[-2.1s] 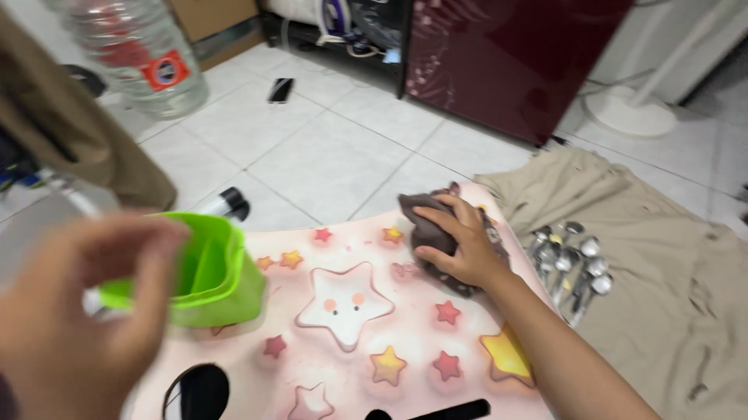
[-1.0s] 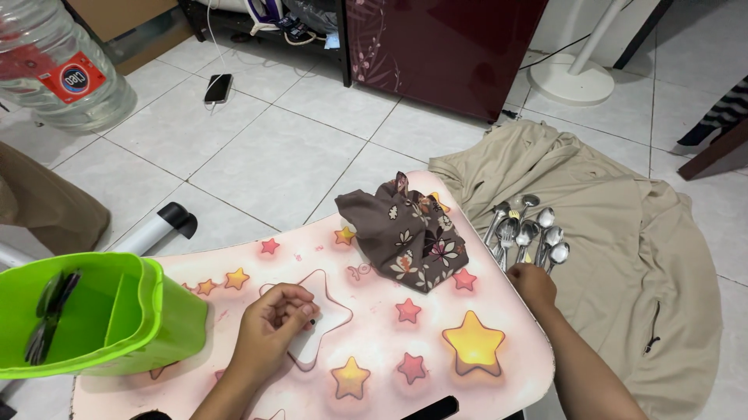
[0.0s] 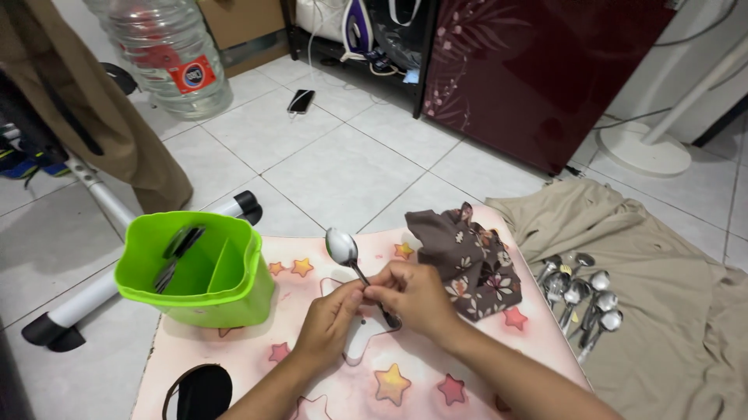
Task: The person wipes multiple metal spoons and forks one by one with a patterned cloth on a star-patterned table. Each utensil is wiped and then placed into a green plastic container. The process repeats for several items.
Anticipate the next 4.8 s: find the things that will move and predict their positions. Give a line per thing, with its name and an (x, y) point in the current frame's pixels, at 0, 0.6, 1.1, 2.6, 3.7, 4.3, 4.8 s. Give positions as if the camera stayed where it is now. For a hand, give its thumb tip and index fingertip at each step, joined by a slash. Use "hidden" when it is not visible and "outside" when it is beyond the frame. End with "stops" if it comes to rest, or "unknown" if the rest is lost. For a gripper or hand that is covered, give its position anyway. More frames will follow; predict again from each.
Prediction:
brown floral cloth: (466, 259) (460, 260) (426, 281) (423, 281) (434, 280) stops
metal spoon: (361, 275) (346, 266) (367, 276) (373, 276) (347, 265) (365, 275) (369, 279)
left hand: (359, 292)/(376, 286) (342, 273)/(360, 271) (357, 287)/(367, 302) (361, 287)/(369, 305) (343, 285)/(353, 280) (355, 282)/(364, 282) (362, 287)/(367, 288)
right hand: (364, 291)/(372, 291) (427, 262)/(416, 230) (399, 269)/(382, 246) (393, 258)/(387, 245) (415, 246)/(415, 229) (398, 258)/(396, 248) (385, 261)/(381, 254)

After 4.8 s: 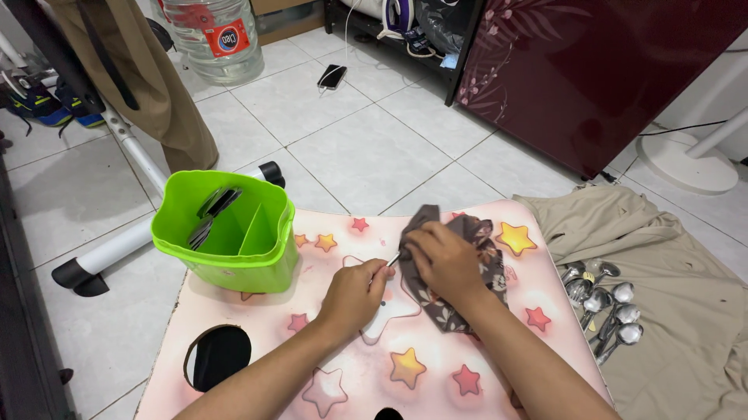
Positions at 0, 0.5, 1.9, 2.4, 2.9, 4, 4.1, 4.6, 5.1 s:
brown floral cloth: (452, 267) (452, 274) (455, 277) (467, 268) (461, 272) (474, 266) (470, 267) stops
left hand: (386, 269)/(389, 270) (383, 267)/(387, 269) (385, 266)/(389, 274) (388, 268)/(393, 289) (386, 267)/(388, 287) (394, 277)/(405, 282) (397, 274)/(405, 284) (392, 269)/(390, 289) (392, 273)/(394, 291)
right hand: (410, 245)/(407, 238) (409, 252)/(407, 245) (404, 266)/(399, 253) (410, 257)/(409, 253) (394, 272)/(389, 268) (419, 246)/(419, 242) (407, 255)/(409, 256) (387, 274)/(392, 270) (409, 251)/(409, 245)

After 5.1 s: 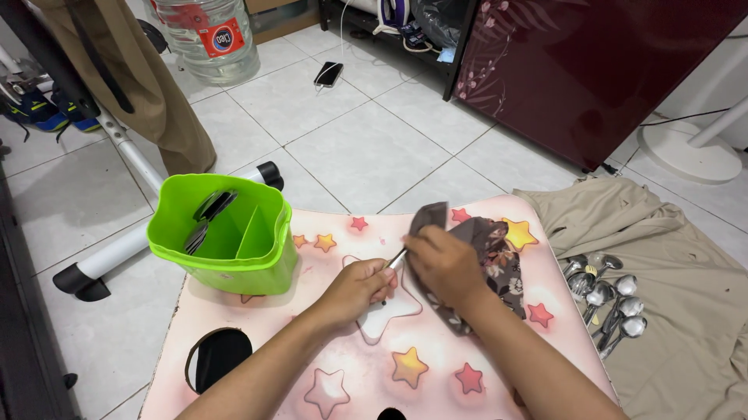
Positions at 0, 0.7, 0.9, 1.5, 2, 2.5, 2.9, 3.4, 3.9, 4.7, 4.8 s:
metal spoon: (402, 253) (407, 250) (408, 257) (397, 287) (395, 283) (120, 190) (177, 191) (192, 213) hidden hidden hidden
left hand: (392, 270)/(394, 289) (392, 270)/(397, 290) (392, 272)/(392, 291) (399, 279)/(403, 276) (410, 309)/(397, 305) (153, 206)/(144, 194) (186, 223)/(183, 212) (188, 229)/(188, 213) (201, 198)/(202, 171) (417, 296)/(427, 291) (419, 297)/(431, 294)
right hand: (409, 249)/(408, 243) (422, 242)/(419, 229) (394, 268)/(388, 266) (408, 267)/(401, 265) (436, 238)/(446, 218) (427, 240)/(438, 218) (429, 242)/(438, 220) (428, 243)/(438, 221) (430, 244)/(441, 219) (605, 316)/(604, 316) (595, 326)/(591, 329)

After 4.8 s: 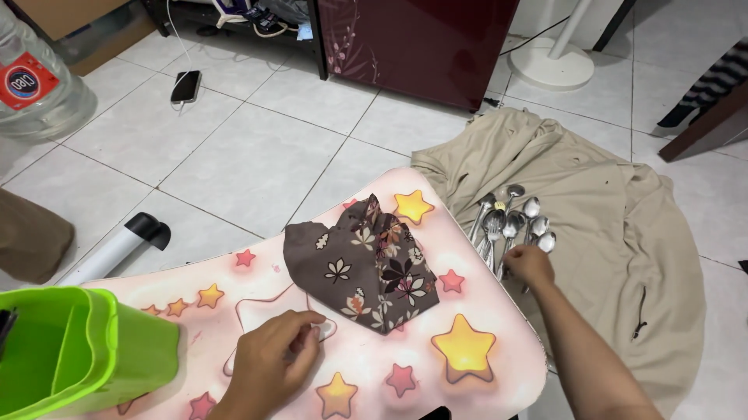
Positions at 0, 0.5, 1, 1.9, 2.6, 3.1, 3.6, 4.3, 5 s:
brown floral cloth: (363, 265) (363, 265) (363, 265) (371, 256) (362, 260) (359, 267) (359, 269) (351, 286) (356, 288)
metal fork: (491, 239) (492, 239) (341, 214) (253, 279) (279, 278) (275, 283) (276, 285) (262, 297) (270, 288)
left hand: (310, 332)/(322, 324) (312, 337)/(319, 328) (260, 310)/(282, 297) (247, 297)/(269, 284) (266, 303)/(287, 297) (263, 301)/(285, 295) (263, 306)/(285, 298) (236, 289)/(265, 332) (256, 291)/(291, 324)
right hand: (507, 260)/(505, 263) (494, 249)/(500, 257) (328, 237)/(333, 248) (327, 225)/(312, 206) (298, 246)/(287, 235) (293, 251)/(287, 242) (288, 262)/(282, 255) (268, 299)/(262, 292) (280, 269)/(273, 260)

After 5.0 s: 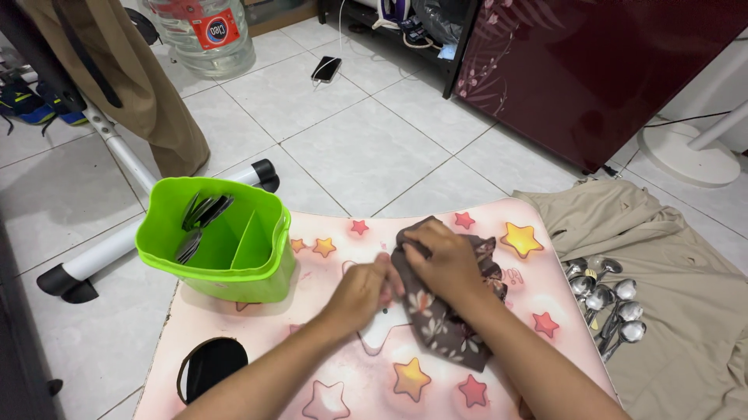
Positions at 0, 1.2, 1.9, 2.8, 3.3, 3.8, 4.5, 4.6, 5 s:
brown floral cloth: (446, 294) (440, 304) (438, 300) (444, 289) (442, 308) (446, 299) (470, 289) (471, 286) (463, 287)
metal fork: (395, 259) (402, 236) (402, 234) (398, 254) (402, 253) (396, 249) (409, 251) (407, 251) (401, 244)
left hand: (386, 255)/(401, 296) (379, 256)/(390, 263) (378, 255)/(393, 250) (391, 264)/(405, 264) (382, 266)/(398, 273) (382, 259)/(399, 263) (389, 265)/(405, 272) (388, 265)/(404, 271) (382, 260)/(401, 266)
right hand: (406, 247)/(404, 237) (392, 264)/(385, 251) (393, 267)/(387, 254) (418, 236)/(414, 219) (396, 271)/(390, 255) (410, 247)/(410, 233) (438, 237)/(432, 221) (446, 222)/(445, 207) (433, 234)/(428, 219)

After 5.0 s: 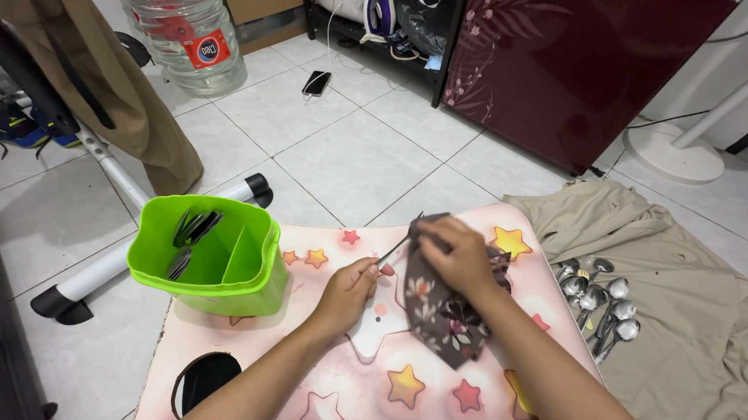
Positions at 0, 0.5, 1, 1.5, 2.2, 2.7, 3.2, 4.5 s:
brown floral cloth: (452, 291) (454, 290) (453, 293) (461, 278) (457, 272) (458, 272) (455, 271) (482, 295)
metal fork: (390, 251) (392, 254) (391, 254) (392, 263) (166, 158) (36, 195) (153, 246) hidden
left hand: (372, 268)/(391, 272) (375, 268)/(392, 272) (374, 270)/(392, 272) (378, 274)/(395, 277) (187, 231)/(216, 213) (71, 211)/(75, 200) (165, 230)/(152, 232) (413, 355)/(414, 354)
right hand: (421, 239)/(416, 224) (426, 232)/(421, 220) (418, 242)/(415, 227) (447, 216)/(446, 208) (445, 216)/(444, 209) (441, 218)/(443, 208) (440, 217)/(441, 207) (598, 312)/(596, 313)

